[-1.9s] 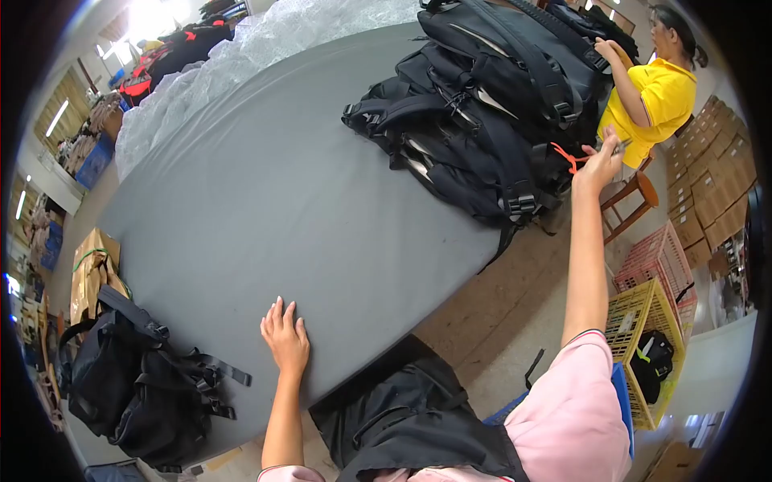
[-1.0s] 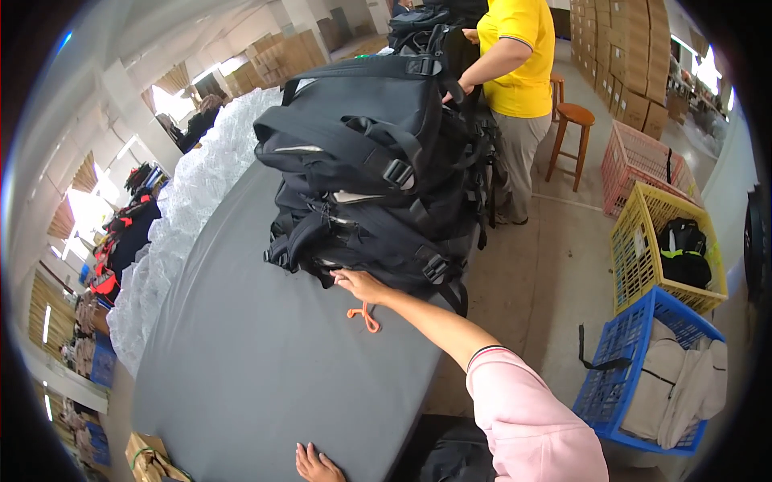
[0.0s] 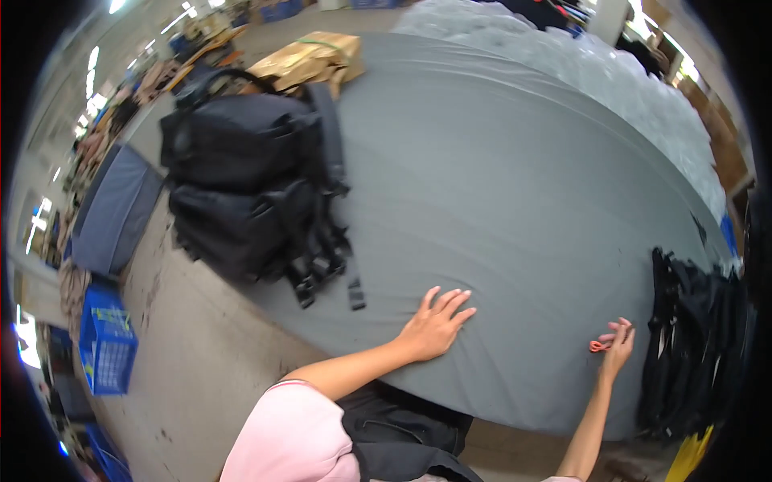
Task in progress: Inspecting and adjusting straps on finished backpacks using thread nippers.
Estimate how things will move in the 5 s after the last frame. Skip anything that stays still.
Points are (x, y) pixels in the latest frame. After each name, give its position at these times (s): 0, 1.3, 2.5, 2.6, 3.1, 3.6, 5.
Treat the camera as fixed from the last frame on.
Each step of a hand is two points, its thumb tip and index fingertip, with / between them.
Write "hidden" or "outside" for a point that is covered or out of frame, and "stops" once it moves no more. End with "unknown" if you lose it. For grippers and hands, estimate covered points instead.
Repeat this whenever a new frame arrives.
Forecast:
black backpack with beige lining: (245, 229) (422, 361) (432, 364) (434, 364) (441, 362) (444, 358) (443, 351)
thread nippers with orange cord: (618, 334) (542, 433) (499, 363) (508, 362) (518, 293) (515, 301) (521, 306)
left hand: (455, 325)/(469, 305) (399, 435)/(409, 433) (505, 285)/(498, 269) (505, 282)/(497, 270) (512, 270)/(506, 277) (498, 272)/(497, 280) (497, 276)/(499, 282)
right hand: (624, 323)/(619, 318) (568, 418)/(562, 412) (483, 352)/(492, 341) (496, 350)/(508, 338) (507, 295)/(511, 295) (509, 307)/(519, 297) (516, 312)/(523, 301)

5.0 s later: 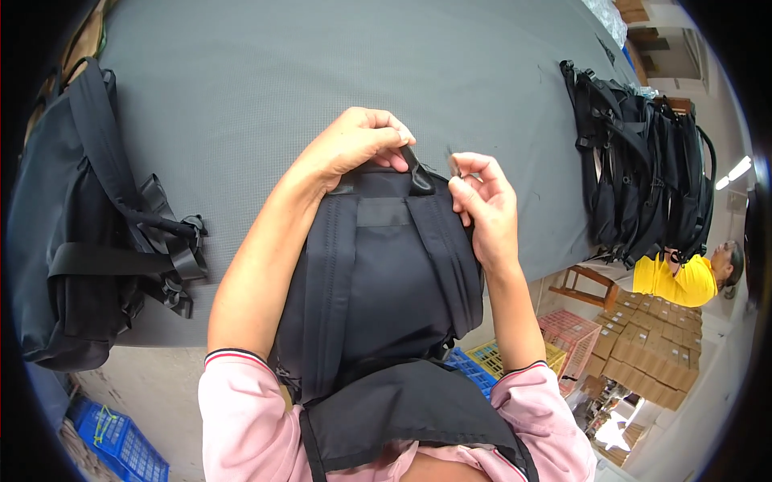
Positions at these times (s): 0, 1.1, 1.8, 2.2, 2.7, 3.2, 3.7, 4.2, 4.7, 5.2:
black backpack with beige lining: (376, 271) (378, 270) (372, 272) (371, 273) (377, 273) (379, 270) (366, 272) (359, 280) stops
thread nippers with orange cord: (456, 169) (449, 175) (452, 182) (442, 173) (436, 152) (460, 132) (410, 121) (411, 149) (388, 154) (403, 149)
left hand: (406, 137)/(411, 144) (394, 158)/(418, 142) (435, 142)/(419, 152) (434, 139)/(421, 147) (378, 83)/(391, 98) (367, 136)/(349, 127) (362, 165)/(348, 153) (354, 171)/(363, 165) (357, 165)/(360, 154) (356, 163)/(348, 149)
right hand: (452, 181)/(454, 160) (435, 186)/(438, 164) (454, 192)/(452, 170) (456, 185)/(448, 167) (416, 153)/(427, 145) (434, 140)/(428, 143) (401, 127)/(395, 116) (402, 154)/(409, 130) (396, 159)/(395, 145) (389, 154)/(386, 133)

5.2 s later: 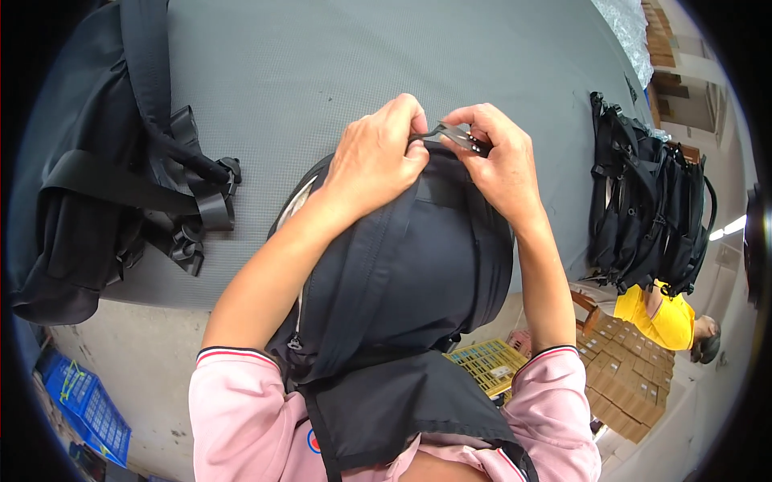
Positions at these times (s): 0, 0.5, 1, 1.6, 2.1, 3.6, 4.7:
black backpack with beige lining: (398, 259) (395, 254) (405, 255) (410, 263) (396, 263) (406, 279) (436, 304)
thread nippers with orange cord: (464, 140) (466, 161) (510, 180) (494, 272) (487, 279) (422, 167) (464, 199)
left hand: (416, 143)/(412, 127) (412, 153)/(418, 125) (410, 149)/(417, 119) (396, 213)/(397, 141) unknown
right hand: (449, 141)/(452, 121) (460, 169)/(468, 146) (500, 184)/(511, 172) (470, 269)/(497, 282) (463, 272)/(492, 285) (402, 180)/(416, 173) (449, 222)/(453, 227)

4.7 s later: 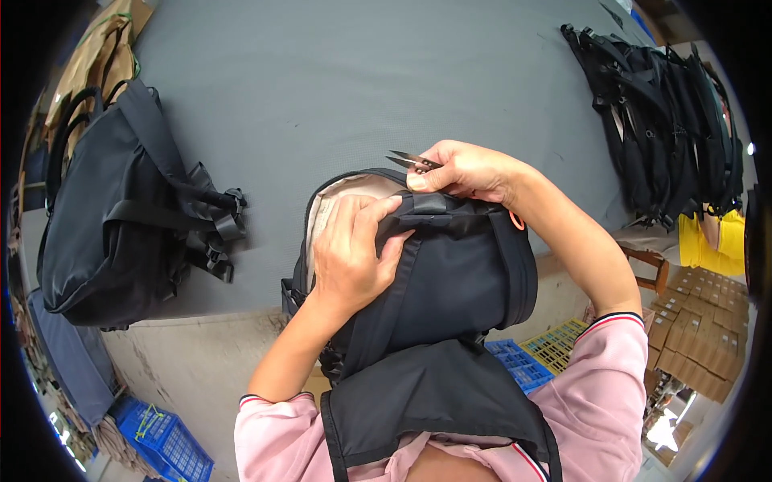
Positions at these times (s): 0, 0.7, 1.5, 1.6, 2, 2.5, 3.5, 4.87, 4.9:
black backpack with beige lining: (416, 265) (407, 258) (405, 254) (404, 256) (401, 256) (401, 255) (408, 240) stops
thread nippers with orange cord: (417, 163) (399, 184) (417, 199) (417, 199) (422, 190) (419, 196) (518, 293) (510, 143) (509, 142)
left hand: (398, 228)/(391, 196) (384, 214)/(373, 188) (382, 213)/(369, 188) (379, 214)/(367, 188) (379, 216)/(367, 186) (377, 217)/(366, 188) (371, 339)/(346, 334) (325, 98)/(320, 109) (325, 98)/(320, 107)
right hand: (409, 187)/(418, 191) (400, 193)/(403, 180) (427, 207)/(431, 189) (430, 204)/(433, 188) (426, 202)/(435, 191) (428, 204)/(429, 187) (504, 303)/(515, 296) (493, 143)/(495, 147) (491, 143)/(494, 147)

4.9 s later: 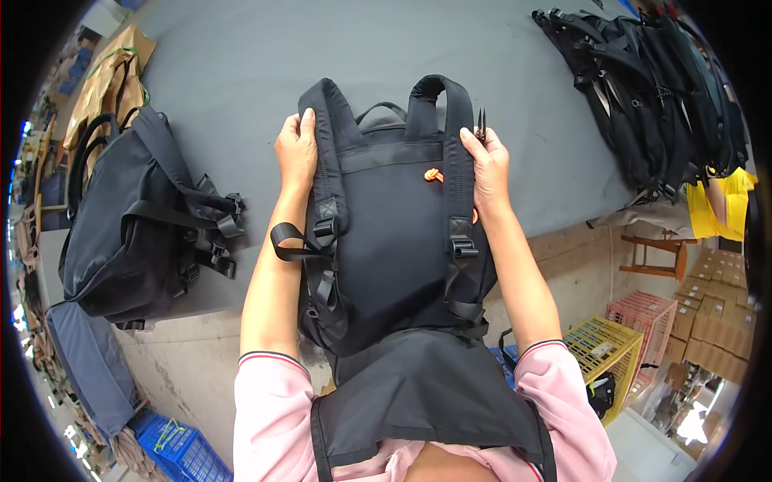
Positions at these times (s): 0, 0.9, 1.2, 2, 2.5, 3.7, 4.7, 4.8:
black backpack with beige lining: (393, 231) (389, 230) (382, 234) (388, 254) (394, 247) hidden (391, 250) (392, 250)
thread nippers with orange cord: (481, 128) (471, 131) (489, 147) (395, 221) (429, 260) (439, 286) stops
left hand: (310, 110)/(308, 120) (296, 90)/(311, 89) (277, 174)/(258, 158) (368, 278)/(352, 282) (407, 300)/(371, 279) unknown
right hand: (464, 131)/(468, 135) (452, 131)/(456, 135) (460, 139)/(478, 129) (375, 242)/(358, 239) (406, 265)/(416, 262) (436, 294)/(444, 274) (441, 297)/(446, 280) (440, 300)/(446, 279)

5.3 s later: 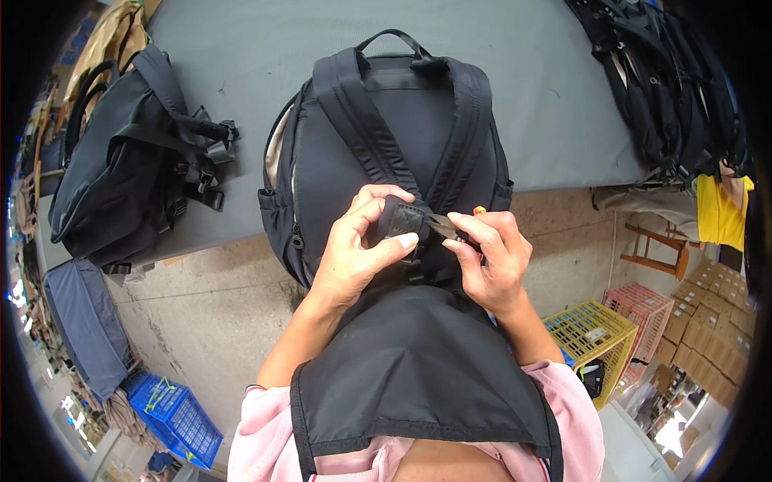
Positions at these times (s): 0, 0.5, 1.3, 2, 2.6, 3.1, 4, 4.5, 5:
thread nippers with orange cord: (449, 229) (457, 229) (452, 226) (444, 221) (456, 229) (440, 230) (457, 214) (414, 184) (435, 171)
left hand: (412, 241)/(414, 221) (420, 247)/(411, 226) (431, 249)/(406, 224) (420, 248)/(414, 222) (422, 247)/(411, 222) (414, 253)/(406, 230) (326, 222)/(329, 222) (372, 250)/(393, 238) (380, 242)/(370, 216)
right hand: (447, 237)/(458, 212) (455, 237)/(461, 215) (440, 230)/(452, 208) (450, 235)/(456, 214) (447, 239)/(459, 215) (454, 241)/(456, 219) (436, 227)/(448, 196) (373, 205)/(391, 148) (403, 177)/(391, 177)

